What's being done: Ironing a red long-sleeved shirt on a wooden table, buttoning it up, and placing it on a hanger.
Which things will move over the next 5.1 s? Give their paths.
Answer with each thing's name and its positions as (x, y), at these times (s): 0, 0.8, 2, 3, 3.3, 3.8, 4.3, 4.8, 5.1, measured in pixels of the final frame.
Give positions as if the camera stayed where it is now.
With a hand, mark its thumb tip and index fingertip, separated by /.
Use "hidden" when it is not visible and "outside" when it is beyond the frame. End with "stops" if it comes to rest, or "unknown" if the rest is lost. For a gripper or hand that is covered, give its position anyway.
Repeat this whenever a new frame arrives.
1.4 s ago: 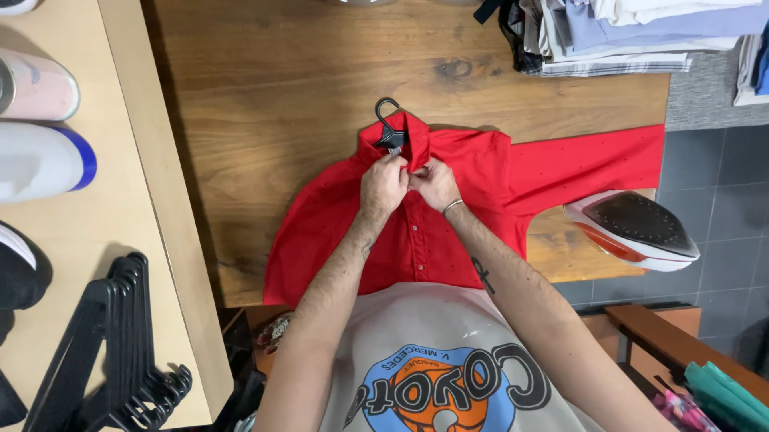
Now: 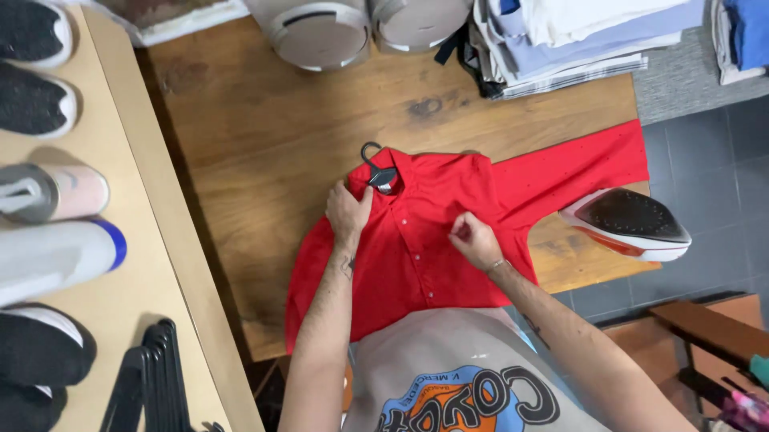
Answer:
red long-sleeved shirt: (415, 234) (437, 282) outside outside outside outside outside outside outside
black plastic hanger: (381, 175) (354, 277) outside outside outside outside outside outside outside
left hand: (370, 188)/(343, 183) (355, 318)/(353, 301) outside outside outside outside outside outside outside
right hand: (451, 238)/(454, 230) (506, 248)/(543, 219) outside outside outside outside outside outside outside

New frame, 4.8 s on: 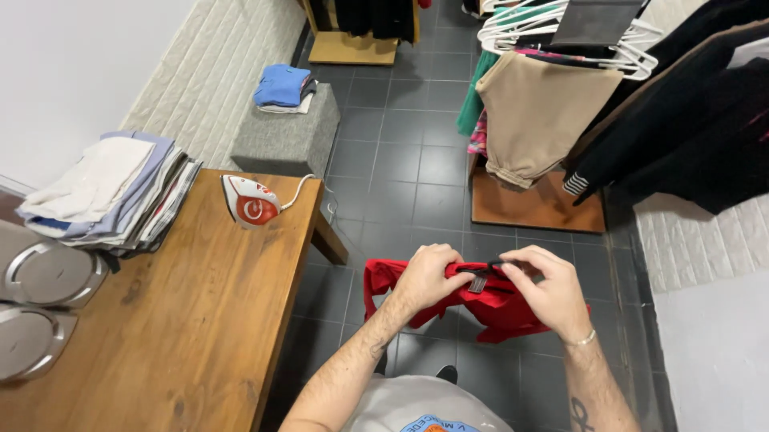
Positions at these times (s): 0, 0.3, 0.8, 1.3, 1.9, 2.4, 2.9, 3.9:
red long-sleeved shirt: (469, 302) (478, 299) (448, 261) (391, 128) (356, 22) outside outside outside
black plastic hanger: (483, 270) (475, 278) (453, 234) (397, 96) (343, 6) outside outside outside
left hand: (470, 277)/(460, 270) (465, 284)/(449, 278) (445, 235)/(431, 230) (391, 91)/(390, 70) (333, 19)/(331, 18) outside outside outside
right hand: (503, 265)/(499, 258) (534, 317)/(530, 310) (482, 264)/(473, 259) (418, 129)/(415, 138) (368, 17)/(373, 28) outside outside outside

